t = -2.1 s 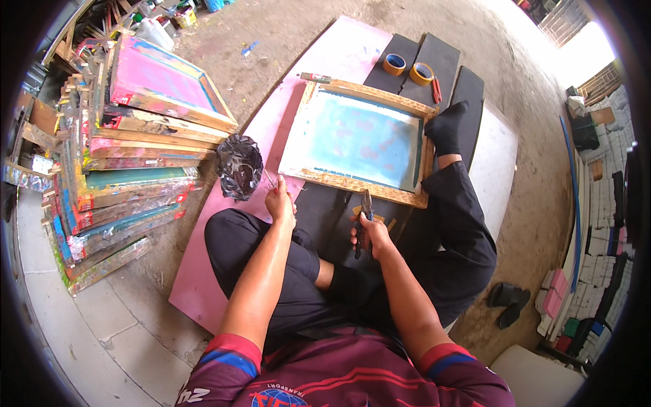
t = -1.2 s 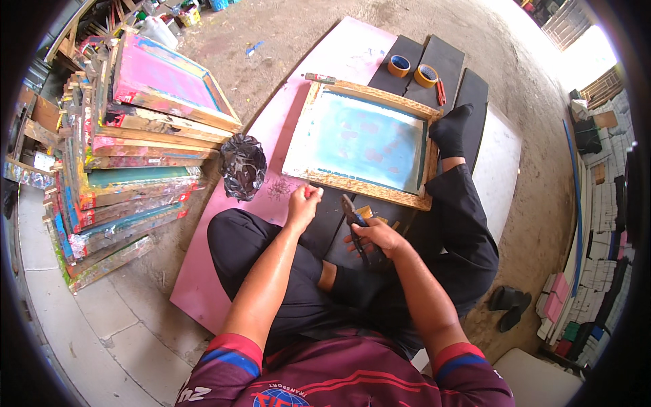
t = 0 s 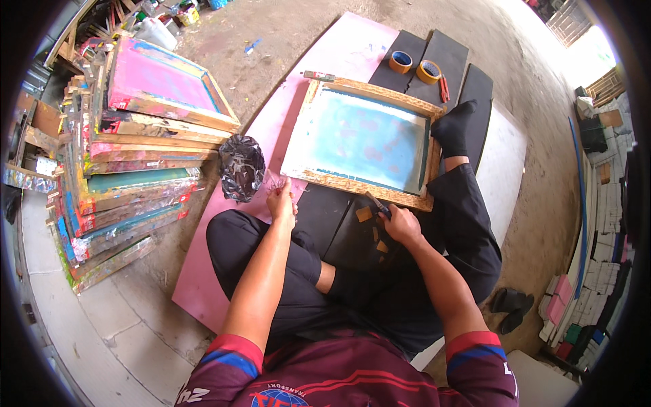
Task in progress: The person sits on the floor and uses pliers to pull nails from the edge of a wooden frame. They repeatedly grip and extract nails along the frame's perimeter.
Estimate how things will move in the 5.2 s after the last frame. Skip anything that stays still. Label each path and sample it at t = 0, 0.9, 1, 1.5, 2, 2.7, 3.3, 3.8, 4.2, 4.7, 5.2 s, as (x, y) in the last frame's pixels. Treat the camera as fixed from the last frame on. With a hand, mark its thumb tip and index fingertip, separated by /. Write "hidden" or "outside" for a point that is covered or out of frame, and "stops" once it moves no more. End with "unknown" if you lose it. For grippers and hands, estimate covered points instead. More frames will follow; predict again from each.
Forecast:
dark-handled pliers: (382, 209) (348, 227) (351, 225) (368, 216) (366, 214) (367, 220) (381, 209) (379, 208) (375, 213) (350, 223) (377, 212)
thin metal screwdriver: (275, 185) (318, 187) (309, 185) (271, 186) (275, 182) (282, 183) (286, 182) (291, 182) (296, 184) (321, 187) (272, 184)
left hand: (288, 177)/(288, 190) (328, 193)/(328, 197) (319, 187)/(319, 191) (283, 182)/(285, 190) (286, 179)/(289, 188) (294, 182)/(294, 192) (298, 180)/(297, 191) (302, 178)/(300, 189) (312, 182)/(310, 188) (333, 195)/(330, 199) (285, 177)/(286, 188)
right hand: (382, 214)/(391, 213) (347, 236)/(341, 232) (351, 234)/(345, 231) (363, 217)/(361, 219) (355, 214)/(359, 216) (359, 225)/(358, 224) (375, 219)/(380, 222) (376, 214)/(385, 222) (371, 220)/(378, 223) (346, 233)/(352, 239) (370, 215)/(375, 224)

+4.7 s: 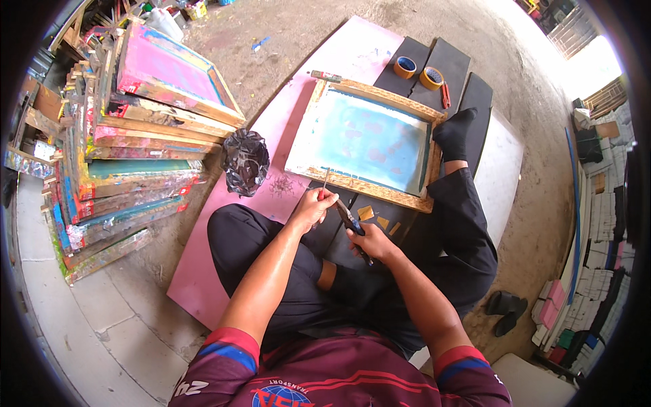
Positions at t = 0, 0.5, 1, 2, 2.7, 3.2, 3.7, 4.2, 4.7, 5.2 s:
dark-handled pliers: (352, 223) (378, 213) (381, 209) (357, 223) (381, 211) (385, 207) (384, 211) (387, 209) (388, 217) (389, 216)
thin metal screwdriver: (324, 186) (275, 181) (277, 183) (328, 188) (312, 183) (311, 182) (286, 179) (292, 186) (307, 189) (356, 205)
left hand: (337, 194)/(333, 199) (288, 175)/(289, 186) (288, 176)/(289, 187) (340, 199)/(339, 203) (325, 188)/(324, 193) (323, 186)/(322, 192) (299, 179)/(300, 185) (298, 188)/(294, 196) (309, 191)/(314, 197) (357, 208)/(358, 215)
right hand: (348, 232)/(353, 239) (372, 216)/(376, 225) (373, 213)/(379, 223) (353, 232)/(358, 241) (383, 211)/(377, 220) (385, 203)/(380, 219) (380, 214)/(382, 224) (388, 210)/(388, 222) (389, 220)/(382, 230) (387, 219)/(382, 232)

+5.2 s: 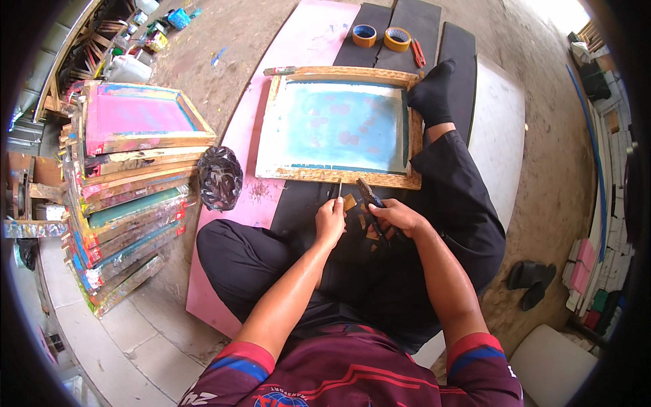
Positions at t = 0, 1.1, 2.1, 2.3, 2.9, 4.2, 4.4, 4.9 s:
dark-handled pliers: (372, 201) (369, 204) (367, 192) (368, 191) (367, 194) (367, 190) (369, 193) (348, 200)
thin metal screwdriver: (339, 194) (343, 190) (320, 193) (316, 199) (323, 193) (328, 191) (325, 191) (301, 189)
left hand: (340, 198)/(345, 204) (340, 191)/(348, 204) (315, 199)/(323, 214) (311, 203)/(319, 218) (319, 196)/(327, 211) (332, 195)/(333, 208) (329, 195)/(331, 208) (308, 189)/(312, 198)
right hand: (370, 205)/(369, 220) (366, 209)/(368, 222) (362, 201)/(374, 204) (364, 199)/(375, 204) (361, 200)/(375, 202) (364, 199)/(380, 202) (364, 201)/(379, 201) (340, 211)/(352, 215)

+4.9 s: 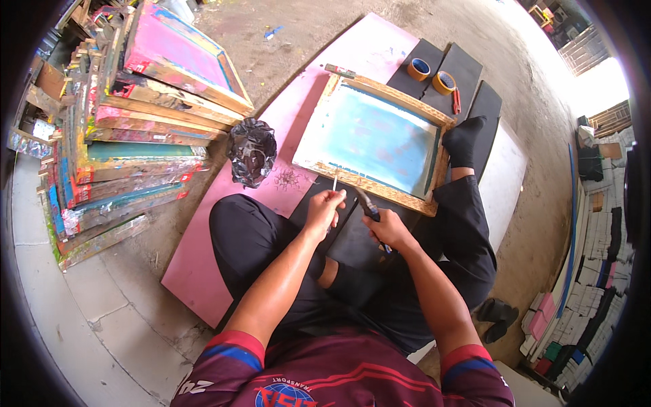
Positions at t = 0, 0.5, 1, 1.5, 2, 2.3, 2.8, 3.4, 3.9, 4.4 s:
dark-handled pliers: (371, 211) (309, 202) (343, 207) (388, 215) (389, 209) (389, 208) (375, 217) (373, 218) (382, 210) (385, 207)
thin metal screwdriver: (334, 188) (275, 169) (278, 166) (321, 181) (327, 180) (332, 178) (334, 183) (312, 180) (277, 182) (278, 180)
left hand: (341, 191)/(340, 200) (285, 172)/(289, 176) (291, 164)/(292, 174) (332, 185)/(329, 195) (338, 183)/(335, 193) (341, 185)/(337, 194) (344, 191)/(342, 197) (324, 183)/(322, 191) (287, 174)/(289, 184) (287, 173)/(289, 185)
right hand: (363, 219)/(370, 224) (307, 213)/(304, 210) (338, 218)/(337, 215) (386, 225)/(384, 227) (385, 215)/(388, 221) (384, 215)/(392, 229) (368, 225)/(373, 233) (369, 225)/(368, 230) (381, 211)/(379, 220) (380, 211)/(385, 224)

